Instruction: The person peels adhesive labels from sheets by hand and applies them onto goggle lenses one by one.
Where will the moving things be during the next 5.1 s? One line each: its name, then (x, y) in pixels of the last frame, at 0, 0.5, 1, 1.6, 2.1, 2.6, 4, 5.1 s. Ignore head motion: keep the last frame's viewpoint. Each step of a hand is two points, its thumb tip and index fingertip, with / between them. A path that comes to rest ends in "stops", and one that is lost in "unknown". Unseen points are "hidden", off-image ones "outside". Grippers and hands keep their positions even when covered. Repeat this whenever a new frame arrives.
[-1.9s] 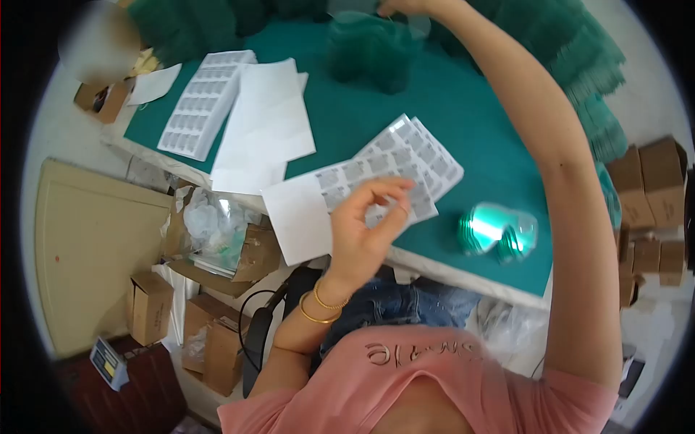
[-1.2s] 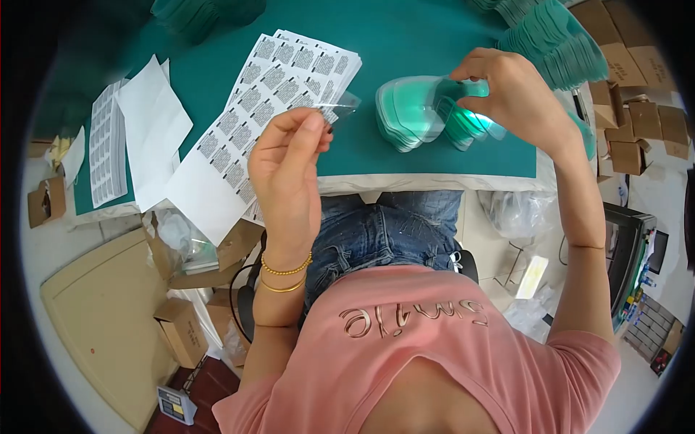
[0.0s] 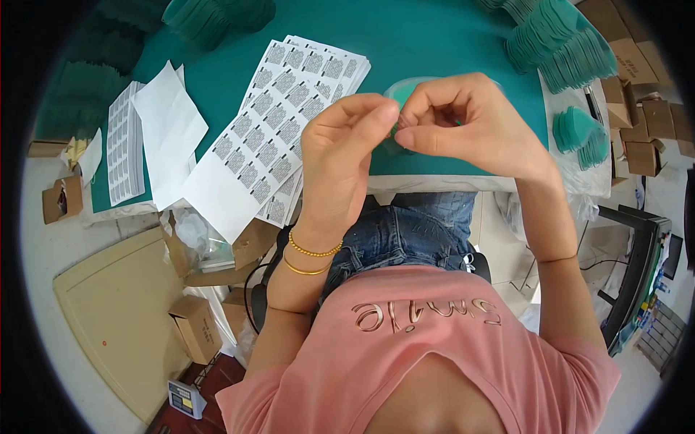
printed label sheet, partly peeled: (255, 154) (255, 154) (255, 154) (255, 154) (255, 154) (255, 154) hidden (255, 121)
small transparent printed label: (395, 122) (413, 88) (455, 88) (472, 77) (476, 93) (484, 96) hidden hidden
left hand: (380, 110)/(393, 92) (382, 101)/(374, 76) (413, 105)/(423, 95) (436, 103)/(452, 99) (439, 108)/(453, 104) (465, 116)/(477, 97) unknown
right hand: (404, 142)/(406, 143) (434, 91)/(426, 93) (473, 86)/(481, 93) (488, 80)/(492, 91) (492, 91)/(496, 99) (499, 82)/(510, 94) unknown

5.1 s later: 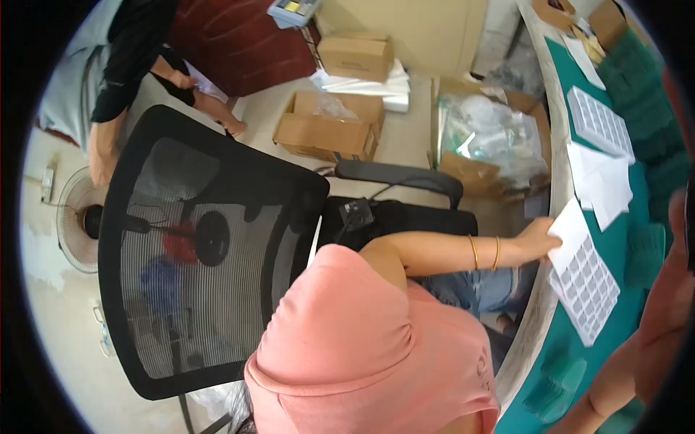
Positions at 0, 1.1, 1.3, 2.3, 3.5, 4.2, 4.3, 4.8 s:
printed label sheet, partly peeled: (583, 266) (576, 267) hidden hidden (573, 277) (577, 265) (579, 263) (586, 264)
left hand: (560, 242)/(562, 239) (554, 256)/(552, 272) (537, 358)/(526, 367) (461, 406)/(458, 401) (549, 217)/(543, 232) (557, 261)/(551, 269) (558, 262)/(553, 270) (565, 274)/(562, 279)

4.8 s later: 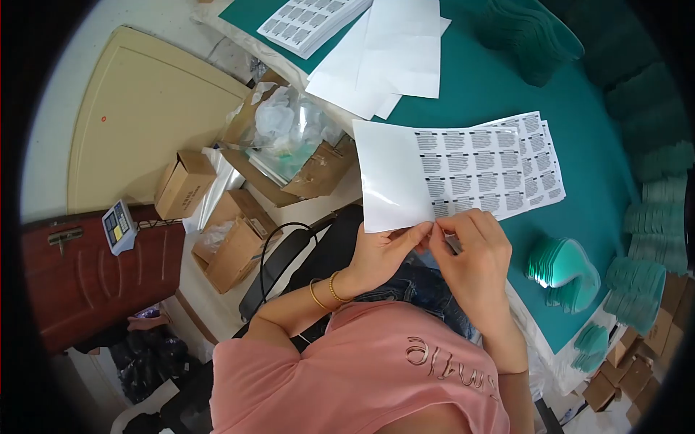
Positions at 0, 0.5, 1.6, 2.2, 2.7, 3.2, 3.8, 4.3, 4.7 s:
printed label sheet, partly peeled: (441, 174) (446, 180) (448, 177) (450, 188) (448, 186) (446, 181) (439, 152) (436, 146) (436, 146)
small transparent printed label: hidden hidden hidden hidden hidden (456, 195) (542, 197) (530, 233) (537, 281)
left hand: (423, 224)/(431, 223) (419, 241)/(429, 220) (423, 216)/(429, 209) (436, 220)/(431, 215) (435, 212)/(438, 207) (432, 211)/(418, 207) (404, 153)/(404, 106) (521, 218)/(540, 204) (545, 288)/(571, 251)
right hand: (440, 231)/(446, 225) (457, 222)/(463, 214) (436, 215)/(449, 198) (458, 216)/(467, 201) (457, 213)/(465, 203) (461, 207)/(467, 200) (566, 202)/(556, 197) (543, 271)/(562, 248) (551, 293)/(559, 288)

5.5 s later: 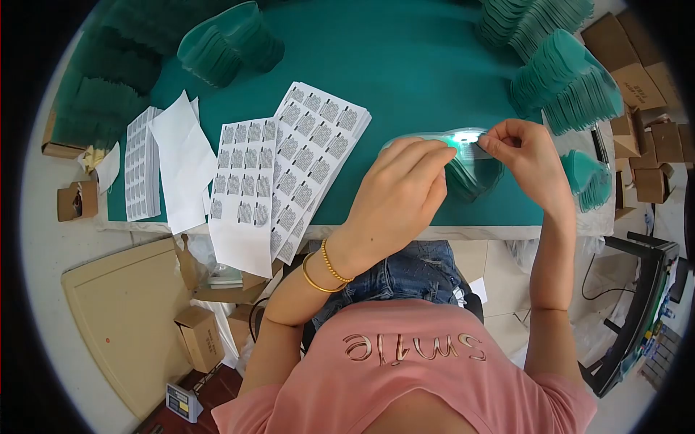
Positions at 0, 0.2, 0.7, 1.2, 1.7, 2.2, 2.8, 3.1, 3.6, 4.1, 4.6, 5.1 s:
printed label sheet, partly peeled: (243, 195) (243, 195) (243, 195) (243, 195) (249, 197) (257, 207) (261, 208) (260, 203) (263, 212) (247, 190) stops
clear green goggle lens: (223, 30) (223, 30) (223, 30) (217, 25) (200, 20) (436, 141) (450, 146) stops
small transparent printed label: (467, 141) (468, 142) (475, 154) stops
small transparent printed label: hidden hidden hidden hidden hidden (223, 227) (216, 233) (213, 232) (213, 227) (214, 215) (319, 213) (454, 139)
left hand: (440, 173)/(451, 153) (451, 172)/(462, 150) (401, 177)/(409, 148) (240, 271)/(231, 257) (227, 249)/(212, 239) (237, 263)/(232, 242) (226, 248)/(236, 235) (233, 246)/(241, 242) (227, 249)/(238, 239) (214, 248)/(211, 211) (304, 218)/(326, 183) (416, 168)/(426, 148)
right hand: (485, 139)/(494, 149) (482, 141)/(491, 148) (467, 54)/(464, 54) (220, 24)/(222, 11) (203, 23)/(202, 5) (455, 146)/(449, 117) (301, 221)/(288, 209) (239, 237)/(233, 230) (232, 220)/(233, 219) (255, 214)/(241, 207) (343, 231)/(345, 197) (472, 133)/(479, 141)

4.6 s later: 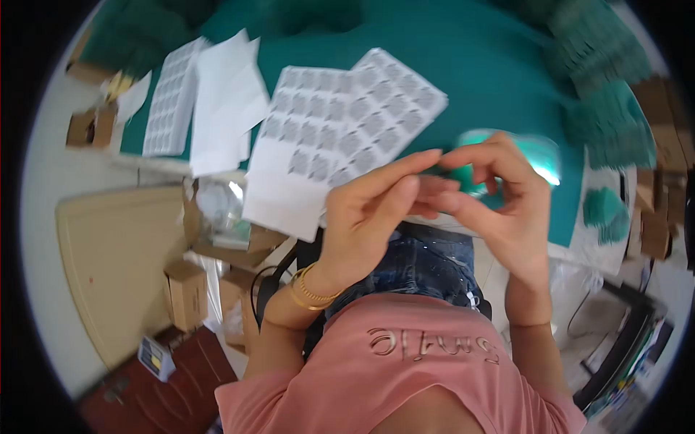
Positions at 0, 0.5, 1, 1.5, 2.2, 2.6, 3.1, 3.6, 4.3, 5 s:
clear green goggle lens: (510, 154) (510, 154) (510, 154) (510, 154) (524, 151) (497, 157) (491, 154) (516, 152) (628, 214) (618, 229)
small transparent printed label: (437, 176) (532, 147) (540, 153) (551, 153) hidden hidden hidden hidden hidden hidden
left hand: (406, 178)/(430, 150) (506, 162)/(519, 147) (510, 166)/(524, 153) (522, 169)/(541, 153) (512, 152)/(514, 124) (431, 148)/(433, 128) (414, 149)/(409, 134) (411, 152)/(411, 138) (408, 150)/(411, 134) (403, 158)/(406, 140)
right hand: (440, 203)/(452, 168) (543, 147)/(544, 155) (551, 151)/(553, 160) (569, 143)/(573, 142) (547, 154)/(547, 122) (513, 165)/(508, 139) (503, 156)/(493, 136) (532, 167)/(532, 146) (629, 230)/(635, 206) (631, 233)/(637, 202)

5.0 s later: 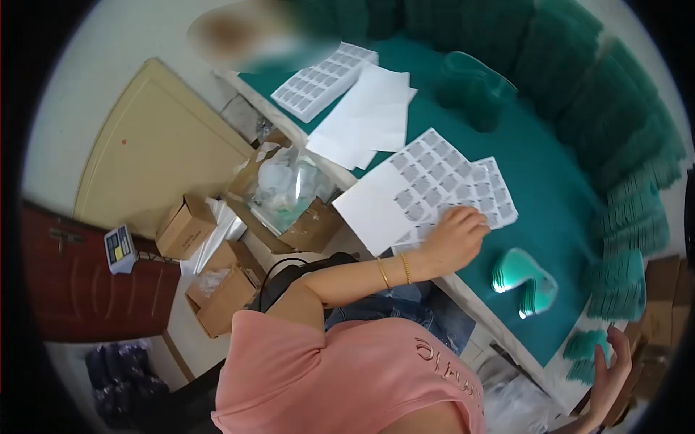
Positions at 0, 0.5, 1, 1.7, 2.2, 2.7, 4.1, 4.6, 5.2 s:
printed label sheet, partly peeled: (404, 191) (404, 191) (404, 191) (411, 179) (419, 191) (430, 193) (431, 218) (432, 232) (439, 227)
full printed label sheet: (478, 193) (478, 193) (460, 191) (459, 194) (466, 173) (417, 171) stops
clear green goggle lens: (480, 72) (480, 72) (479, 74) (495, 75) (509, 67) (540, 274) (530, 270) stops
left hand: (477, 240)/(486, 230) (439, 274)/(447, 267) (409, 260)/(416, 251) (423, 257)/(417, 227) (423, 234)/(429, 216) (430, 248)/(437, 243) (362, 200)/(379, 218) (427, 225)/(433, 226) (443, 254)/(447, 248)
right hand: (601, 355)/(612, 333) (569, 247)/(568, 228) (491, 71)/(497, 65) (502, 70)/(505, 64) (510, 69)/(516, 60) (549, 282)/(555, 265) (452, 261)/(456, 252) (456, 271)/(460, 261) (453, 262)/(464, 254)

